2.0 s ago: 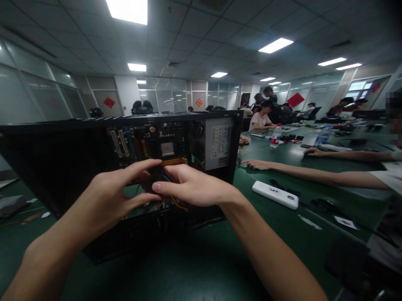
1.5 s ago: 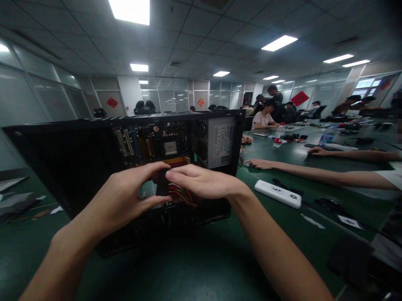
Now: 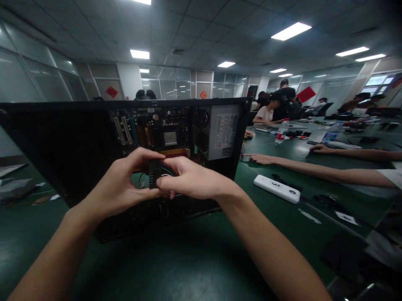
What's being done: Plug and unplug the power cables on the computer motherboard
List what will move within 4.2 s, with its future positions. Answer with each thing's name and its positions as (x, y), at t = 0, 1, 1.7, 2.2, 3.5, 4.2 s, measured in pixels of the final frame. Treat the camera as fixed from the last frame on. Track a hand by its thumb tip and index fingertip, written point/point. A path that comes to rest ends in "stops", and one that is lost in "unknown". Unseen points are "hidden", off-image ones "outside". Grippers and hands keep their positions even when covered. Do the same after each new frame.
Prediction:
black motherboard power connector with colored wires: (155, 173) (152, 165) (157, 163) (167, 161) (174, 161) (171, 167)
left hand: (164, 189)/(164, 161) (156, 182)/(156, 154) (157, 173)/(160, 158) (159, 170)/(156, 163) (169, 166)/(172, 165) (167, 171)/(170, 170)
right hand: (156, 189)/(153, 185) (167, 155)/(161, 166) (169, 167)/(158, 164) (186, 164)/(178, 160) (184, 165)/(180, 160) (181, 171)/(179, 167)

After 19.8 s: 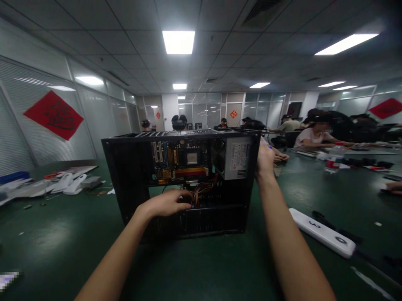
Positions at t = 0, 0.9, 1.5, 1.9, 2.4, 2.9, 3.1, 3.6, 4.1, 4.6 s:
black motherboard power connector with colored wires: (187, 198) (180, 186) (181, 177) (179, 176) (181, 175) (184, 173) (182, 173) (188, 176) (193, 179) (192, 182)
left hand: (189, 206)/(193, 197) (180, 192)/(184, 182) (182, 184)/(183, 171) (182, 185)/(183, 171) (182, 182)/(186, 170) (181, 180)/(184, 168) (179, 180)/(182, 171) (180, 181)/(185, 173) (186, 184)/(190, 185) (185, 185)/(187, 186)
right hand: (261, 134)/(252, 144) (186, 191)/(179, 181) (189, 178)/(183, 168) (188, 176)/(182, 164) (189, 174)/(185, 164) (191, 172)/(182, 166) (195, 177)/(179, 168) (195, 179)/(189, 178) (199, 184)/(198, 183) (199, 186)/(198, 185)

